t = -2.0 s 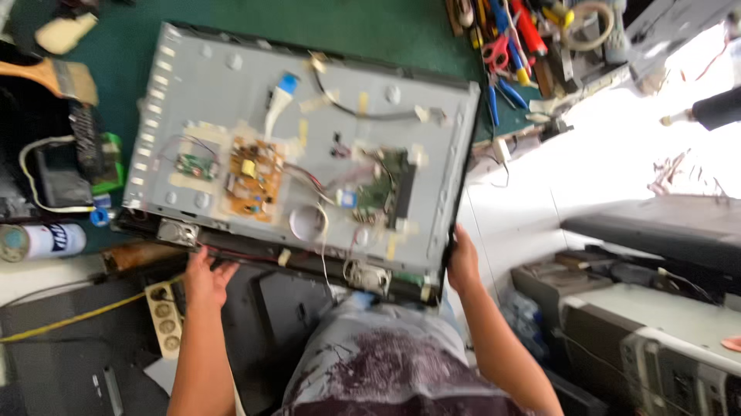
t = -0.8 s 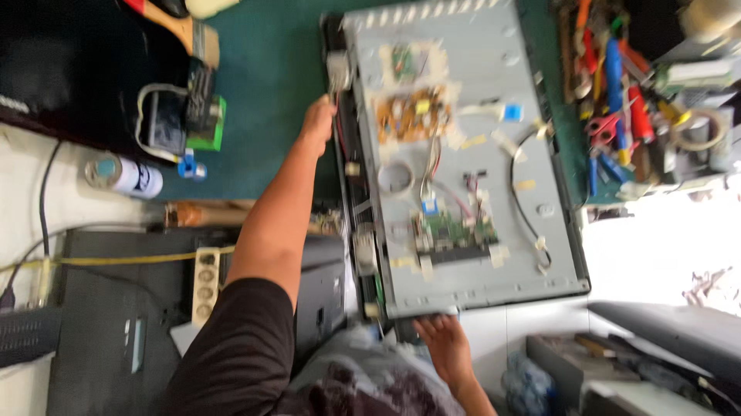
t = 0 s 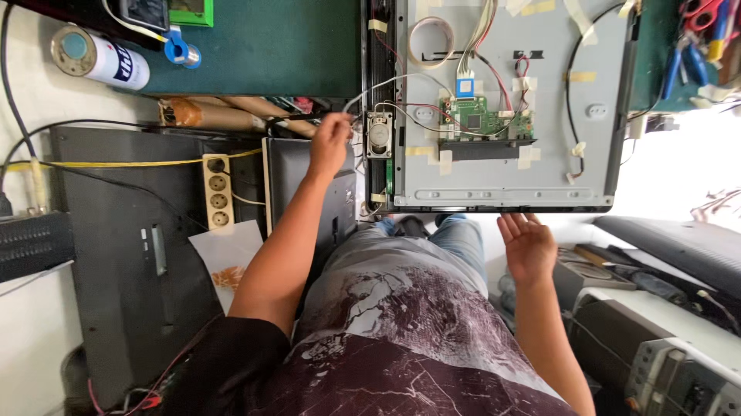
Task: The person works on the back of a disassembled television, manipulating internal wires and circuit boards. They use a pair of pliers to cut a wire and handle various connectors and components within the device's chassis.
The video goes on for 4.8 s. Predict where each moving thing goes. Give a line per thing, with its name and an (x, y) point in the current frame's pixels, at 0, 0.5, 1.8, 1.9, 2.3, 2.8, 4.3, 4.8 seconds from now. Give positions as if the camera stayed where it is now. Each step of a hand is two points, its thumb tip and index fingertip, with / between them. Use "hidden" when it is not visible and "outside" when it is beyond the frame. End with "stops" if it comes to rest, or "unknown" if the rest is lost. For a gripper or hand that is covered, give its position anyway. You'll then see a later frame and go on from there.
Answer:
disassembled flat-screen television: (498, 40) (485, 35) (471, 8) (458, 11) (452, 21) (450, 19) (451, 29) (459, 24)
thin white cable: (370, 89) (381, 52) (381, 52) (381, 52) (381, 52) (280, 89) (310, 67) (341, 63)
left hand: (347, 124)/(352, 120) (318, 136)/(310, 118) (387, 196)/(407, 188) (372, 207)/(383, 189) (345, 209)/(359, 184) (235, 149)/(224, 154) (270, 85)/(274, 81) (321, 95)/(316, 74)
right hand: (530, 228)/(524, 211) (486, 228)/(489, 209) (553, 179)/(541, 158) (540, 194)/(527, 176) (540, 193)/(517, 174) (541, 178)/(529, 166) (538, 183)/(522, 169) (534, 184)/(518, 173)

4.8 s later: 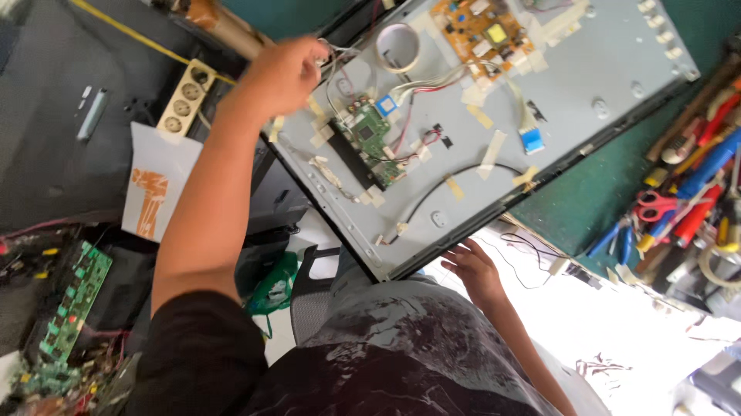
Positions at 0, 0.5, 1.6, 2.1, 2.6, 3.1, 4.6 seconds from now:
disassembled flat-screen television: (475, 90) (471, 104) (432, 109) (420, 118) (424, 115) (471, 99) (473, 82)
left hand: (319, 69)/(327, 49) (303, 148)/(294, 136) (288, 209)/(299, 215) (229, 164)/(255, 179) (235, 41)/(250, 67) outside/(308, 7) outside
right hand: (458, 258)/(453, 242) (478, 252)/(477, 234) (649, 38)/(663, 36) (603, 129)/(620, 145) (575, 211)/(587, 226) (585, 223)/(581, 242) (552, 263)/(563, 269)

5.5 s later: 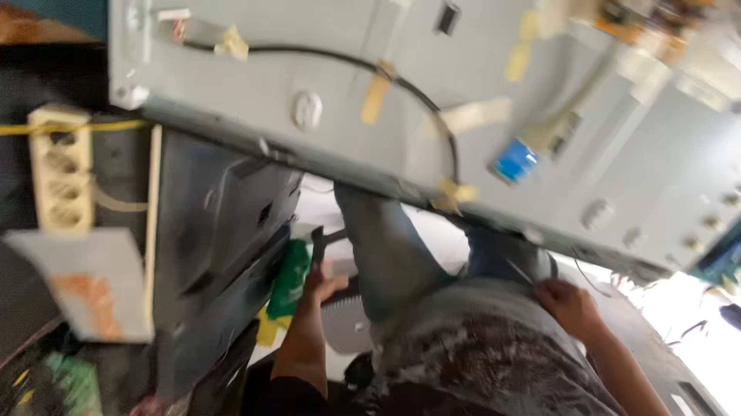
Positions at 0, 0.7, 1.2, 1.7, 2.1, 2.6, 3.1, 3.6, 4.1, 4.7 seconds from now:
disassembled flat-screen television: (486, 29) (486, 29) (486, 29) (487, 54) outside outside outside outside outside outside
left hand: (343, 279)/(331, 254) (361, 238)/(364, 238) (316, 150)/(317, 143) (354, 177)/(346, 154) (350, 158)/(337, 151) (333, 184)/(335, 184) (331, 194)/(329, 195) (325, 219)/(344, 217) (323, 213)/(341, 214) (324, 220)/(345, 215)
right hand: (532, 286)/(534, 286) (488, 252)/(490, 250) (485, 226)/(485, 215) (541, 244)/(537, 248) (534, 232)/(538, 241) (536, 258)/(530, 263) (527, 263)/(518, 257) (508, 291)/(566, 246) (510, 293)/(574, 241) (518, 286)/(579, 236)

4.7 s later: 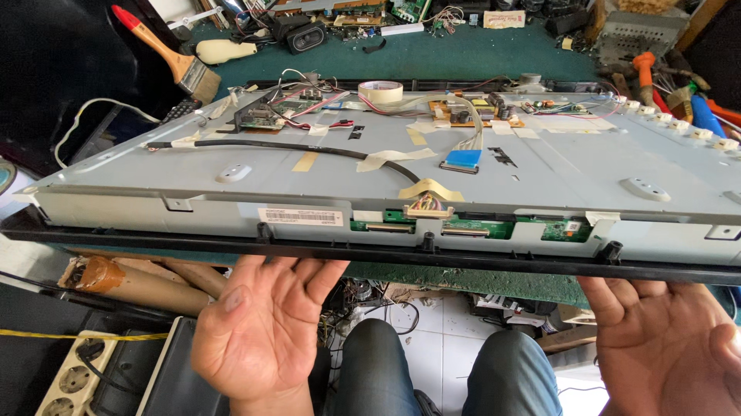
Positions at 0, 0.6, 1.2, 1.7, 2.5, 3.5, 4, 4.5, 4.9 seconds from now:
disassembled flat-screen television: (415, 144) (396, 151) (394, 153) (394, 159) (397, 162) (412, 170) (412, 168) (408, 174) (409, 177)
left hand: (237, 298)/(273, 246) (225, 309)/(248, 271) (217, 321)/(234, 302) (212, 325)/(241, 281) (220, 320)/(244, 282) (223, 330)/(259, 293) (218, 332)/(264, 291) (221, 327)/(259, 302) (226, 326)/(276, 265)
right hand: (719, 328)/(656, 228) (707, 299)/(666, 230) (718, 307)/(672, 240) (708, 366)/(666, 237) (697, 360)/(641, 236) (720, 374)/(646, 260) (717, 373)/(643, 259) (695, 371)/(634, 280) (685, 367)/(628, 274)

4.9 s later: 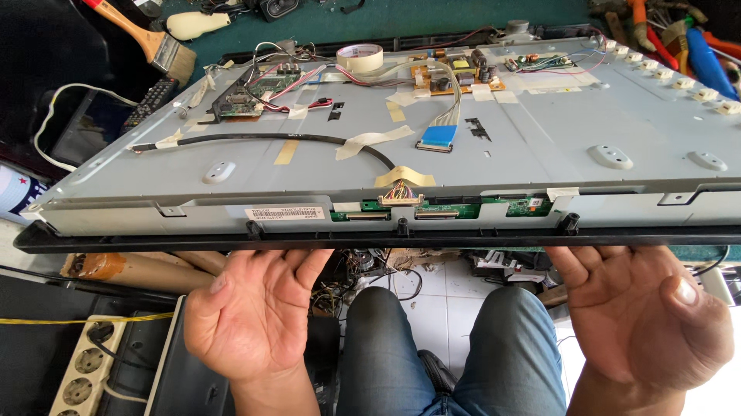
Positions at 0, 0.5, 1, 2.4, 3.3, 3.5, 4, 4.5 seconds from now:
disassembled flat-screen television: (398, 121) (414, 122) (412, 122) (388, 131) (454, 168) (419, 165) (425, 167) (426, 179)
left hand: (224, 285)/(265, 224) (238, 277)/(277, 214) (246, 266)/(284, 219) (277, 237)/(274, 234) (396, 198)/(392, 227) (406, 192)/(415, 220) (403, 197)/(402, 207) (371, 216)/(384, 206)
right hand: (676, 287)/(624, 201) (661, 284)/(615, 212) (655, 280)/(612, 207) (615, 224)/(592, 196) (550, 389)/(535, 372) (533, 384)/(522, 372) (538, 361)/(522, 356) (544, 362)/(524, 353)

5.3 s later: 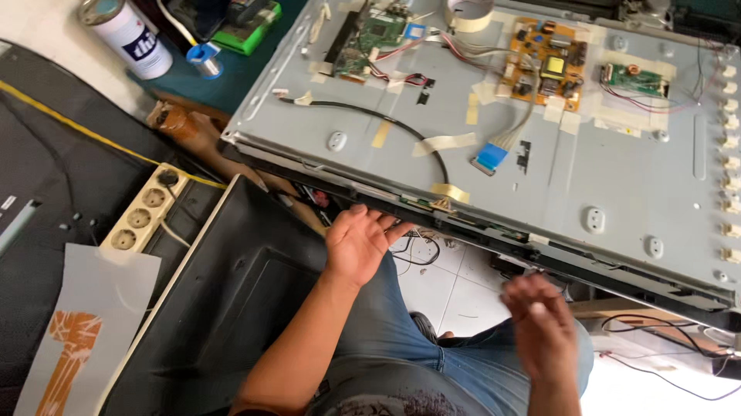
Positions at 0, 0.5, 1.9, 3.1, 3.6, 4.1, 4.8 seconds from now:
disassembled flat-screen television: (480, 121) (474, 118) (490, 35) (497, 43) (475, 66) stops
left hand: (362, 213)/(362, 217) (371, 207)/(367, 217) (327, 167)/(335, 150) (327, 181)/(345, 133) (331, 189)/(325, 183) (329, 194)/(322, 191) (332, 198)/(327, 197)
right hand: (534, 309)/(532, 287) (564, 278)/(563, 277) outside outside outside outside outside/(708, 260)

